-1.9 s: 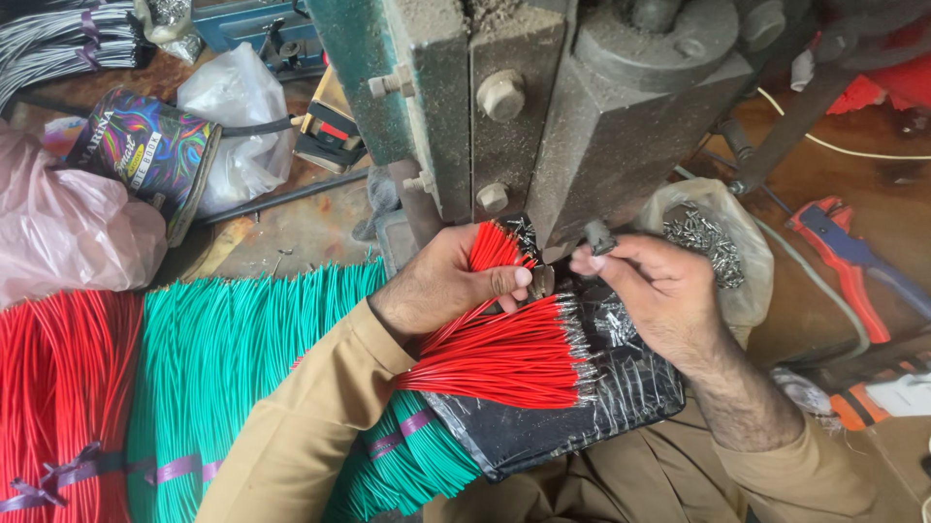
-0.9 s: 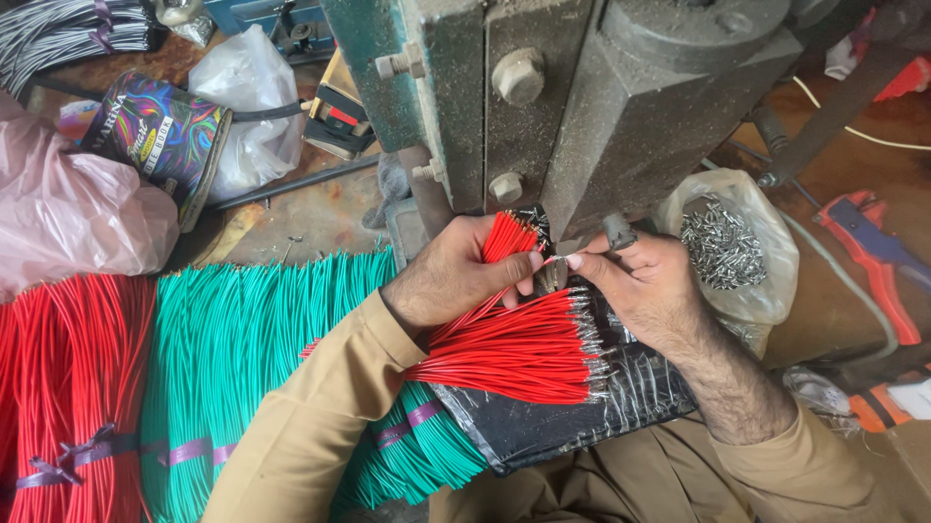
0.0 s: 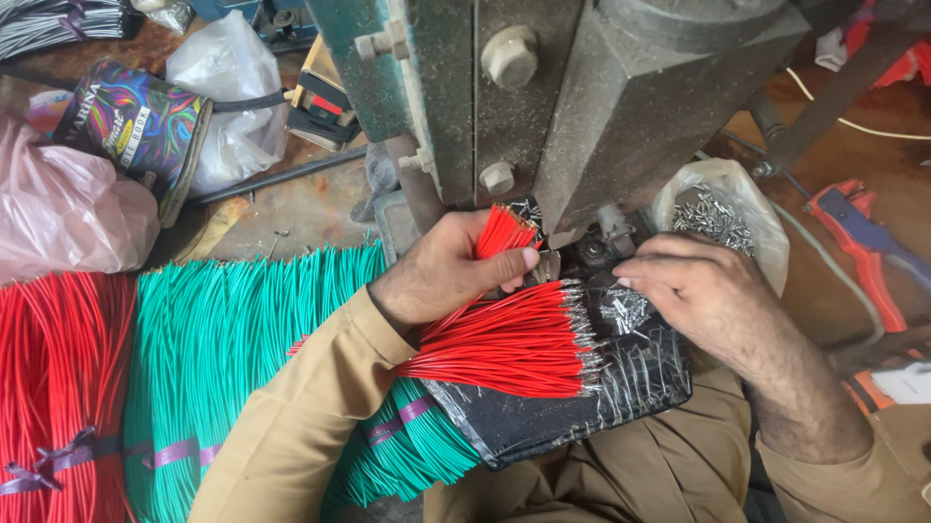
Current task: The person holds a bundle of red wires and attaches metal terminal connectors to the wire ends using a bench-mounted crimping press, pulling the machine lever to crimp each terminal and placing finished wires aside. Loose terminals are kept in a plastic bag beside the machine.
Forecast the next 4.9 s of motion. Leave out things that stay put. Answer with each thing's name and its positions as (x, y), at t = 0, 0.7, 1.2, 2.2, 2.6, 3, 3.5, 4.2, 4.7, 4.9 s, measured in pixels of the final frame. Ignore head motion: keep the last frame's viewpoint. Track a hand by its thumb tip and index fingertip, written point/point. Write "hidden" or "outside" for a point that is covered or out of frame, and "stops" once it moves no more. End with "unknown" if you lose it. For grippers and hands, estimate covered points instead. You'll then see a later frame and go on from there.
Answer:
bundle of red wires: (499, 237) (493, 225) (482, 227) (519, 231) (499, 221) (512, 221) (516, 214) (527, 215) (526, 205) (523, 203)
small metal terminal: hidden (563, 238) (539, 243) hidden hidden hidden hidden hidden hidden hidden
left hand: (534, 261)/(529, 264) (525, 246)/(524, 248) (513, 247)/(512, 252) (552, 260)/(550, 252) (532, 249)/(530, 245) (543, 251)/(545, 239) (546, 235)/(540, 242) (559, 242)/(557, 238) (556, 227)/(555, 226) (549, 227)/(548, 226)
right hand: (638, 283)/(626, 271) (600, 245)/(592, 237) (558, 246)/(557, 244) (651, 261)/(646, 251) (579, 236)/(576, 234) (580, 237)/(578, 237) (588, 234)/(585, 234) (652, 276)/(644, 265) (642, 219)/(637, 208) (605, 222)/(600, 212)

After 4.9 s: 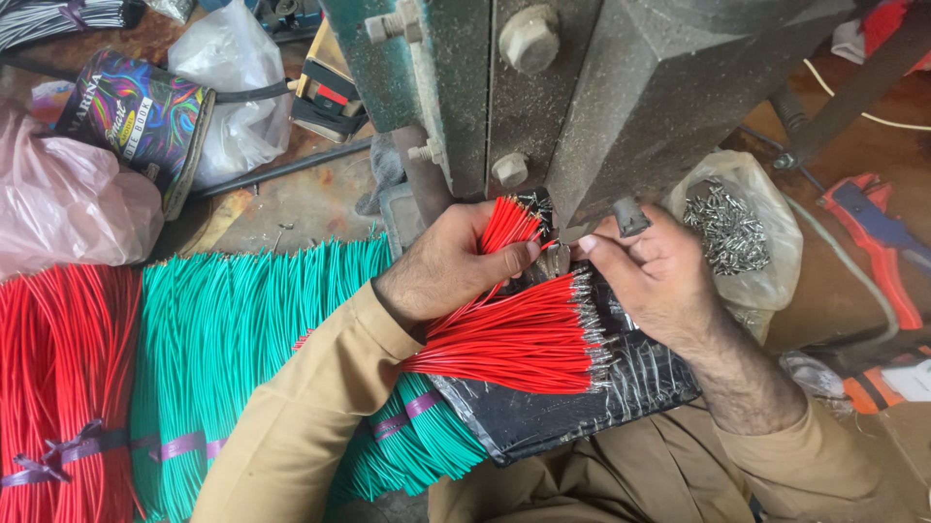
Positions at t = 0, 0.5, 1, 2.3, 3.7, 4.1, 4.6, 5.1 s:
bundle of red wires: (506, 230) (516, 235) (528, 242) (532, 227) (520, 232) (527, 227) (537, 229) (536, 231)
left hand: (534, 255)/(533, 253) (545, 262)/(546, 257) (559, 271)/(560, 267) (565, 253)/(558, 251) (548, 258)/(547, 255) (556, 249)/(557, 250) (569, 256)/(564, 252) (569, 256)/(569, 249)
right hand: (594, 246)/(589, 236) (595, 254)/(594, 252) (664, 325)/(655, 303) (602, 242)/(604, 244) (603, 245)/(604, 243) (604, 245)/(602, 245) (653, 291)/(645, 275) (659, 283)/(656, 270)

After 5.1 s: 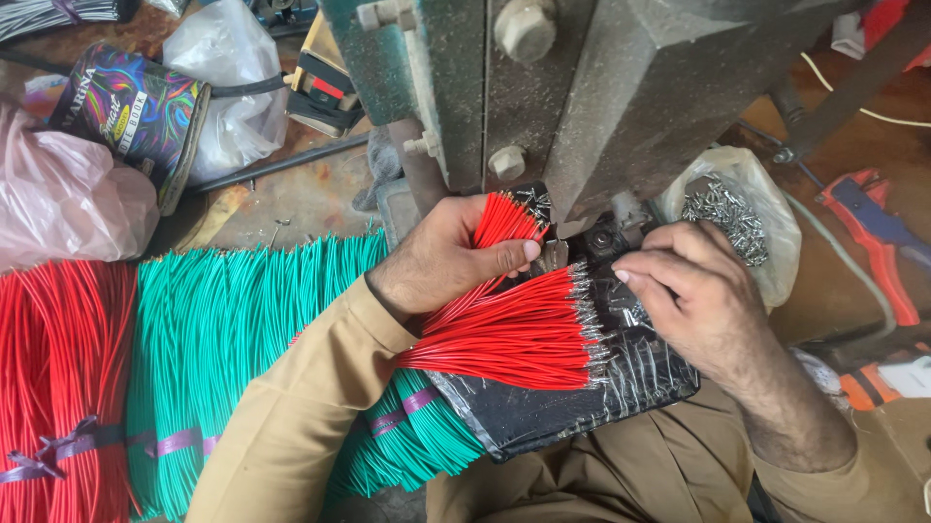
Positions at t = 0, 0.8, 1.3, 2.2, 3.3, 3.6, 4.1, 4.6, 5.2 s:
bundle of red wires: (502, 225) (501, 224) (503, 222) (508, 224) (517, 221) (510, 222) (514, 222) (529, 237) (515, 224)
left hand: (533, 251)/(535, 244) (534, 254)/(533, 249) (531, 250)/(533, 246) (534, 251)/(536, 246) (549, 249)/(545, 241) (540, 249)/(542, 244) (547, 246)/(543, 244) (559, 277)/(552, 256) (547, 255)/(546, 242)
right hand: (627, 278)/(624, 264) (609, 242)/(600, 237) (591, 239)/(586, 233) (586, 244)/(595, 247) (620, 242)/(611, 234) (583, 239)/(584, 240) (592, 239)/(600, 245) (655, 274)/(646, 255) (653, 230)/(646, 228)

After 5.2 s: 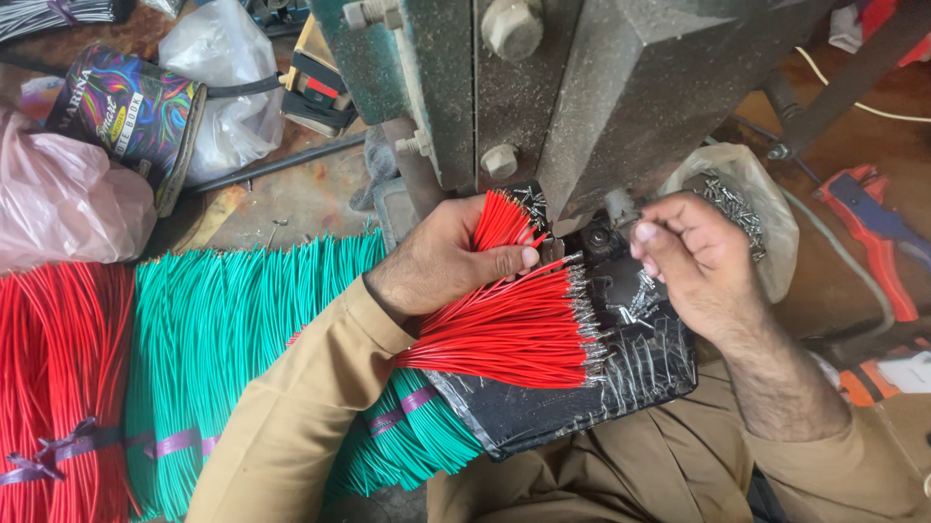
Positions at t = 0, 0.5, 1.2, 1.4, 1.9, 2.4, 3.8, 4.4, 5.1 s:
bundle of red wires: (500, 227) (497, 224) (507, 221) (515, 237) (505, 221) (511, 219) (514, 217) (522, 223) (510, 223)
left hand: (532, 257)/(531, 245) (526, 244)/(523, 248) (538, 245)/(536, 242) (546, 264)/(549, 257) (534, 246)/(534, 246) (538, 244)/(538, 243) (540, 240)/(540, 237) (552, 253)/(549, 248) (537, 249)/(539, 241)
right hand: (640, 231)/(633, 229) (578, 237)/(579, 237) (583, 239)/(589, 240) (587, 238)/(597, 226) (592, 237)/(592, 230) (587, 237)/(590, 237) (590, 234)/(592, 237) (639, 293)/(642, 274) (593, 239)/(592, 233)

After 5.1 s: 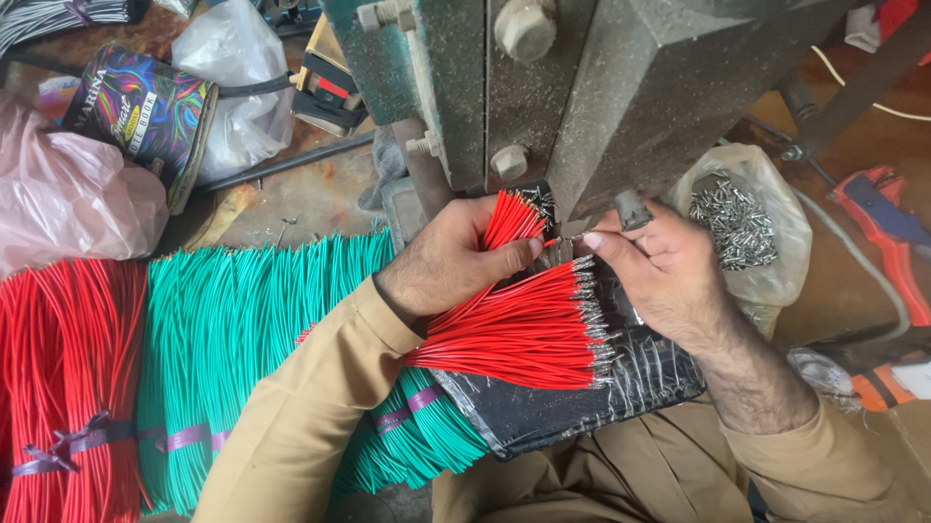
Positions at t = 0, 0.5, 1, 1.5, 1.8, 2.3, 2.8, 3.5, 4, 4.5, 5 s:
bundle of red wires: (509, 225) (515, 222) (518, 226) (534, 227) (511, 228) (508, 220) (509, 225) (509, 218) (500, 214) (509, 218) (519, 224)
left hand: (536, 251)/(538, 244) (548, 246)/(542, 242) (547, 255)/(545, 251) (563, 259)/(566, 248) (539, 259)/(544, 248) (536, 246)/(536, 245) (541, 256)/(540, 249) (541, 246)/(541, 237) (527, 238)/(523, 240) (539, 244)/(537, 242) (544, 253)/(546, 243)
right hand: (593, 241)/(591, 236) (595, 237)/(593, 239) (688, 269)/(673, 254) (664, 296)/(671, 284) (647, 248)/(639, 238) (584, 242)/(582, 239) (590, 253)/(584, 243) (649, 252)/(636, 240) (580, 233)/(578, 233) (593, 251)/(588, 239) (637, 293)/(636, 281)

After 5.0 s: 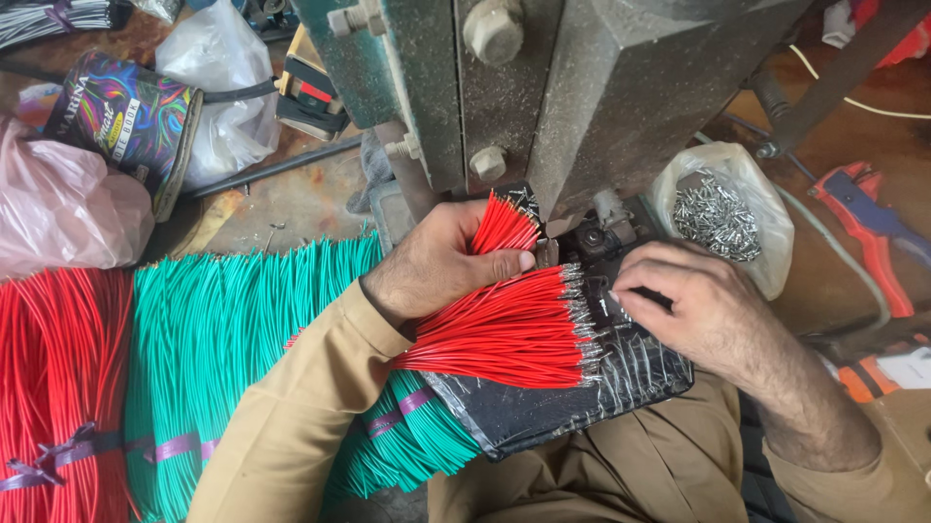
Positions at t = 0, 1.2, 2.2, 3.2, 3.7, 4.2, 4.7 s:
bundle of red wires: (502, 231) (486, 228) (488, 222) (493, 226) (485, 233) (480, 228) (486, 242)
small metal terminal: hidden hidden hidden hidden hidden (539, 242) (552, 267)
left hand: (527, 261)/(529, 250) (519, 258)/(519, 251) (513, 248)/(516, 245) (519, 256)/(521, 253) (511, 261)/(516, 250) (509, 253)/(509, 252) (518, 275)/(515, 262)
right hand: (623, 298)/(622, 286) (564, 254)/(561, 246) (584, 239)/(579, 228) (630, 295)/(615, 283) (616, 266)/(598, 254) (560, 245)/(559, 245) (580, 278)/(570, 265)

